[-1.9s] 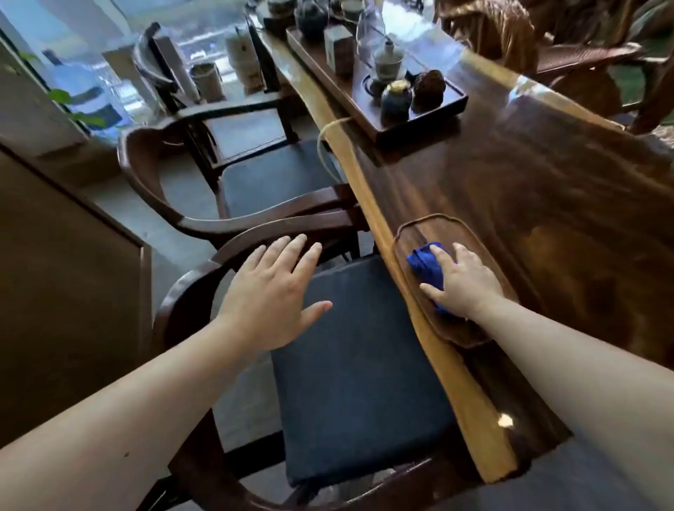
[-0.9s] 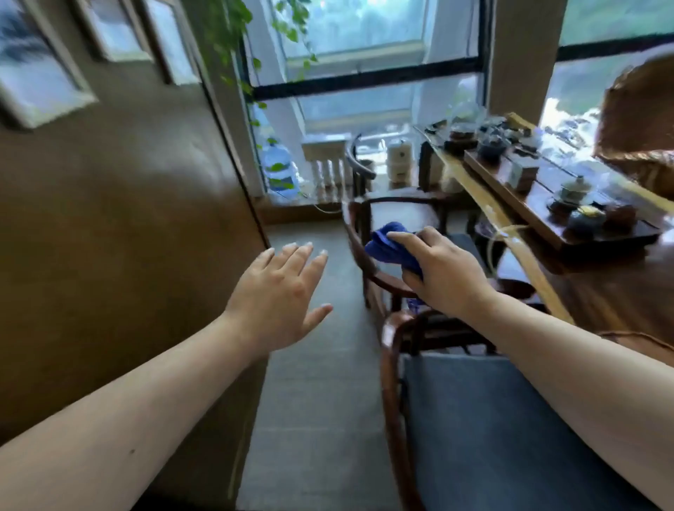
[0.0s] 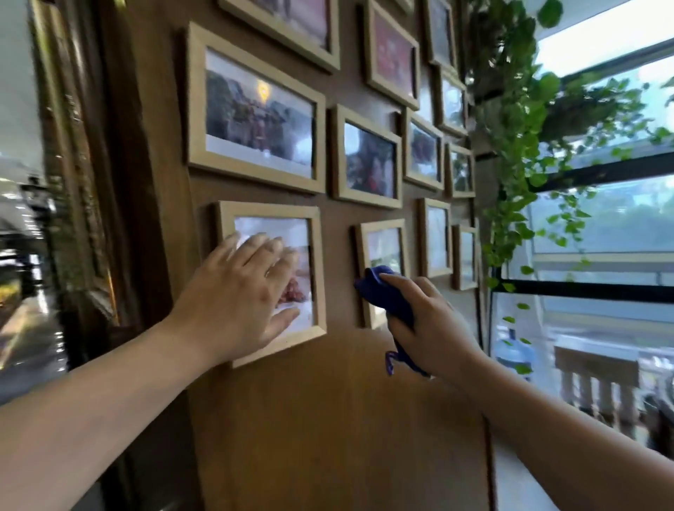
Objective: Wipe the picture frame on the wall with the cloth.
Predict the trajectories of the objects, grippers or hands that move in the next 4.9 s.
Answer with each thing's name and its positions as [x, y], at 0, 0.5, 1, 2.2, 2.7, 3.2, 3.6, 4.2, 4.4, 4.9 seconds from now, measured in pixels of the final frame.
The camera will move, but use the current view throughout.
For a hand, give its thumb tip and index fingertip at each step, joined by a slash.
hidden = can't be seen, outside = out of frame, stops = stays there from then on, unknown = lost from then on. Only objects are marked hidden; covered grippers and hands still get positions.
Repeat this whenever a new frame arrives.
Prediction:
blue cloth: [384, 295] [262, 232] [300, 238] [266, 336] [307, 306] [266, 131] [220, 90] [228, 112] [266, 128] [232, 147]
left hand: [296, 310]/[284, 256] [262, 300]/[232, 224] [250, 310]/[228, 230] [250, 308]/[229, 227] [245, 310]/[224, 233] [235, 170]/[192, 96] [241, 163]/[196, 94] stops
right hand: [388, 312]/[382, 269] [270, 255]/[267, 215] [308, 259]/[306, 231] [272, 356]/[258, 327] [321, 326]/[309, 302] [274, 153]/[269, 112] [226, 113]/[220, 69] [237, 135]/[224, 90] [277, 148]/[267, 112] [239, 163]/[223, 130]

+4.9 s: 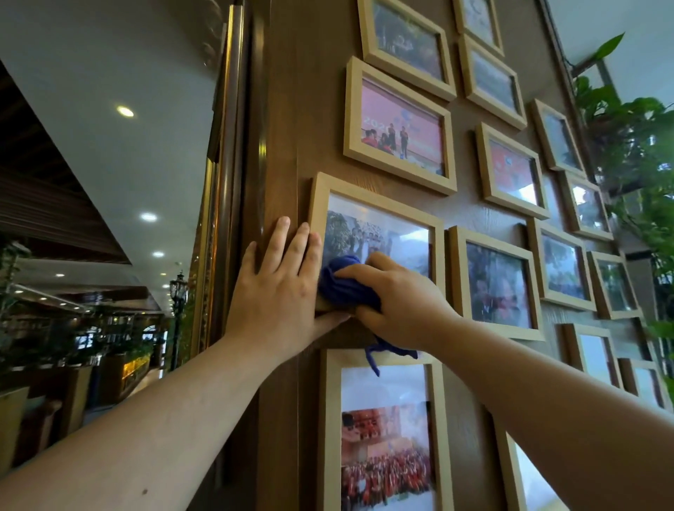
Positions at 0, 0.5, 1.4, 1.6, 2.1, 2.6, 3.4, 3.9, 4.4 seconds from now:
blue cloth: [344, 284] [439, 301] [484, 275] [475, 272] [515, 286] [522, 297] [548, 330] [543, 392] [549, 410]
left hand: [351, 306]/[313, 233] [352, 314]/[318, 244] [509, 316]/[480, 258] [504, 324]/[472, 261] [495, 328]/[470, 264] [495, 328]/[467, 265] [495, 333]/[478, 276] [512, 445]/[489, 370] [522, 437]/[506, 363]
right hand: [350, 303]/[336, 268] [451, 318]/[438, 283] [498, 276]/[495, 248] [479, 274]/[476, 244] [522, 290]/[518, 266] [530, 309]/[518, 283] [551, 339]/[538, 314] [546, 411]/[543, 377] [554, 433]/[546, 397]

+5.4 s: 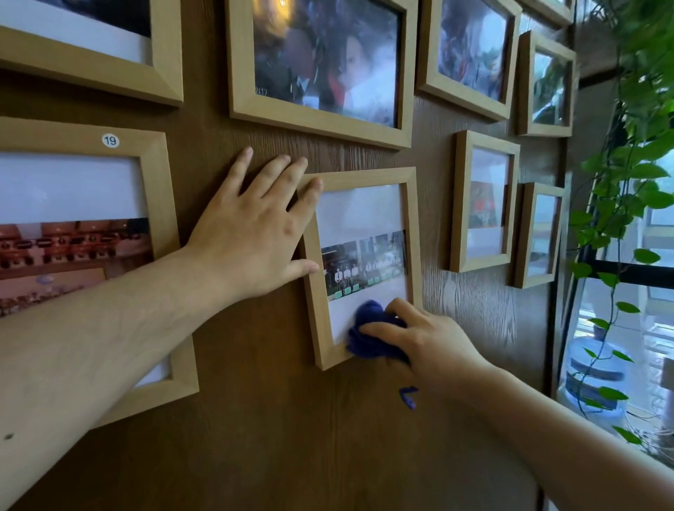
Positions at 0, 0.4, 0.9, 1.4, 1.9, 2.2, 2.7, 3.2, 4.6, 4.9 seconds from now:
blue cloth: [371, 331] [412, 304] [459, 272] [525, 210] [478, 172] [501, 186] [503, 203] [498, 223] [516, 245] [554, 245]
left hand: [319, 266]/[315, 174] [321, 260]/[318, 169] [386, 271]/[385, 195] [485, 225]/[484, 160] [476, 222]/[473, 160] [472, 225]/[473, 160] [475, 226]/[470, 161] [471, 228]/[469, 161] [471, 228]/[471, 163] [543, 256]/[535, 197]
right hand: [386, 355]/[365, 327] [425, 329]/[411, 297] [468, 297]/[458, 258] [527, 229]/[527, 193] [481, 185]/[480, 152] [502, 202]/[504, 170] [506, 217]/[506, 186] [501, 240]/[496, 210] [524, 257]/[513, 235] [570, 266]/[555, 237]

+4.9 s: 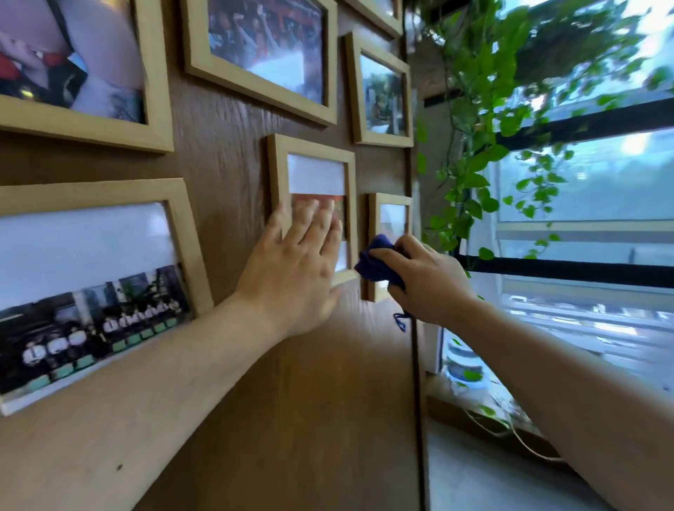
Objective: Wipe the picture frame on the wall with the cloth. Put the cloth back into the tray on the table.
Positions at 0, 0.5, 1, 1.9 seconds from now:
blue cloth: [377, 262] [592, 455] hidden hidden
left hand: [352, 282]/[341, 214] outside/[505, 424] unknown
right hand: [392, 285]/[378, 253] outside/[587, 438] unknown

